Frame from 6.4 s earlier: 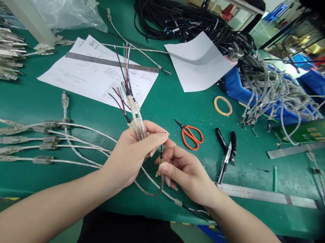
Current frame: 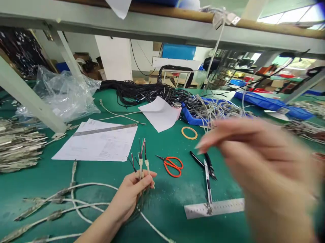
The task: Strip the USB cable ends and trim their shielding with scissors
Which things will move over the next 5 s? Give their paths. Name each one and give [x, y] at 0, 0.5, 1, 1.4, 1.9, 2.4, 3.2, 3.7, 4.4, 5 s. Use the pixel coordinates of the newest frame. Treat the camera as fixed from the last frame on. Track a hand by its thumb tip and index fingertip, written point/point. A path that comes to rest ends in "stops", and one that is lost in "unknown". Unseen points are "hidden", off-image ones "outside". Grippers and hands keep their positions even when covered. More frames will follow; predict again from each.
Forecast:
bunch of silver USB cables: [142, 178] [127, 167] [133, 176] [134, 176] [133, 175] [136, 178] [132, 178] [129, 178] stops
left hand: [155, 174]/[155, 178] [143, 163]/[146, 170] [148, 173]/[149, 179] [149, 174]/[146, 182] [148, 175]/[147, 178] [151, 180]/[149, 184] [148, 176]/[147, 183] [147, 172]/[145, 179] stops

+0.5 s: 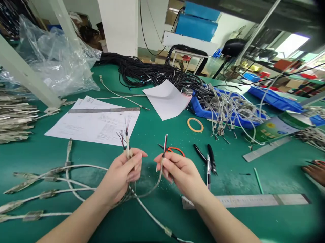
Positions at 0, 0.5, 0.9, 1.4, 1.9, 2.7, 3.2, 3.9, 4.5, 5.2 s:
bunch of silver USB cables: [127, 155] [133, 164] [134, 164] [133, 164] [136, 168] [132, 167] stops
left hand: [146, 153]/[148, 160] [151, 163]/[151, 170] [151, 165]/[148, 173] [150, 166]/[149, 168] [153, 172]/[152, 176] [150, 167]/[148, 174] [149, 163]/[147, 170] [148, 163]/[147, 171] [147, 163]/[146, 169] [150, 166]/[147, 170]
right hand: [162, 158]/[154, 162] [152, 172]/[152, 183] [150, 177]/[150, 185] [151, 178]/[149, 185] [149, 184]/[154, 182] [146, 184]/[152, 185] [142, 188]/[149, 189] [142, 191]/[147, 191] [140, 191]/[144, 194] [177, 156]/[174, 153]

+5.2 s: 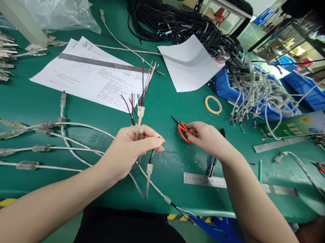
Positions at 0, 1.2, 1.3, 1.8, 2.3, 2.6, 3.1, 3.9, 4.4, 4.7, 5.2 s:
bunch of silver USB cables: [139, 134] [142, 138] [143, 138] [144, 138] [152, 130] [160, 138] [150, 131] [137, 135] stops
orange-handled scissors: [183, 130] [190, 168] [190, 168] [189, 169] [221, 129] [259, 131] [199, 140] [179, 152] [185, 151] [185, 151] [180, 155]
left hand: [164, 138]/[159, 143] [165, 150]/[164, 152] [165, 151]/[165, 152] [166, 152]/[164, 154] [163, 133]/[166, 137] [171, 143]/[157, 142] [164, 132]/[156, 138] [162, 137]/[160, 143] [164, 139]/[165, 150] [166, 143]/[165, 149] [163, 136]/[163, 144]
right hand: [187, 135]/[184, 130] [171, 176]/[188, 183] [172, 177]/[188, 185] [170, 172]/[186, 188] [198, 123]/[198, 131] [216, 126]/[212, 125] [174, 137]/[171, 137] [155, 154]/[157, 157] [162, 150]/[161, 152] [161, 152]/[161, 154] [154, 157]/[158, 158]

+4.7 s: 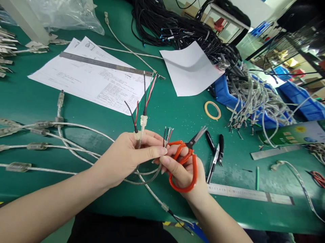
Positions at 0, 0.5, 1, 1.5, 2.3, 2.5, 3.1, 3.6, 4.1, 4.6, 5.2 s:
bunch of silver USB cables: [139, 138] [137, 138] [135, 137] [135, 136] [134, 136] [134, 136] [120, 121] [135, 135] [135, 135] [134, 134] [138, 136]
orange-handled scissors: [185, 158] [180, 161] [175, 164] [174, 167] [173, 167] [173, 168] [177, 165] [180, 165] [180, 165] [178, 164] [182, 163]
left hand: [166, 148]/[166, 155] [164, 141]/[164, 149] [165, 141]/[162, 150] [161, 141]/[159, 149] [162, 142]/[159, 147] [161, 142]/[159, 149] [141, 118]/[148, 121] [163, 140]/[162, 143] [162, 140]/[162, 142] [156, 134]/[157, 141] [165, 143]/[162, 148]
right hand: [161, 158]/[161, 160] [154, 163]/[158, 163] [148, 169]/[157, 171] [147, 171]/[155, 175] [148, 172]/[153, 172] [146, 173]/[152, 174] [151, 168]/[156, 167] [154, 167]/[159, 165] [154, 168]/[160, 168] [151, 166]/[158, 166] [158, 161]/[162, 160]

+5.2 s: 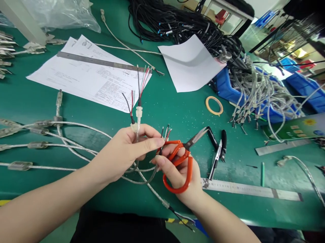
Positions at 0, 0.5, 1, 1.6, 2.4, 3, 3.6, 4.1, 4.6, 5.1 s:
orange-handled scissors: [182, 159] [180, 159] [185, 159] [179, 160] [175, 162] [172, 162] [179, 156] [189, 179] stops
left hand: [164, 139]/[161, 144] [158, 136]/[154, 144] [159, 131]/[160, 138] [164, 141]/[160, 147] [159, 134]/[158, 140] [159, 136]/[158, 142] [160, 141]/[158, 144] [165, 155]/[160, 159] [165, 157]/[160, 162] [165, 155]/[161, 159]
right hand: [157, 157]/[161, 156] [155, 159]/[160, 158] [159, 157]/[163, 155] [155, 159]/[159, 162] [148, 164]/[153, 163] [147, 167]/[152, 164] [170, 168]/[164, 164] [176, 196]/[177, 191] [174, 186]/[186, 201] [177, 194]/[179, 195]

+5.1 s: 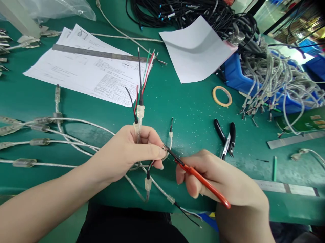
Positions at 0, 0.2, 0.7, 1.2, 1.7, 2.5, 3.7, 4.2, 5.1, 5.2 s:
bunch of silver USB cables: [138, 132] [138, 131] [137, 131] [127, 123] [138, 130] [131, 127] [134, 130] [134, 128] stops
orange-handled scissors: [194, 173] [194, 173] [182, 156] [179, 153] [187, 153] [177, 157] [179, 164] [184, 159] [177, 164] [177, 164]
left hand: [169, 151]/[165, 155] [168, 150]/[166, 155] [170, 138]/[169, 140] [163, 125]/[164, 128] [172, 141]/[171, 149] [164, 129]/[163, 135] [168, 130]/[164, 142] [170, 130]/[170, 135] [161, 127]/[156, 133] [161, 127]/[157, 134]
right hand: [183, 193]/[185, 192] [184, 192]/[182, 190] [159, 163]/[161, 162] [155, 157]/[157, 157] [160, 154]/[163, 156] [149, 163]/[158, 159] [150, 167]/[156, 165] [155, 163]/[161, 160] [151, 164]/[156, 162] [150, 165]/[156, 162]

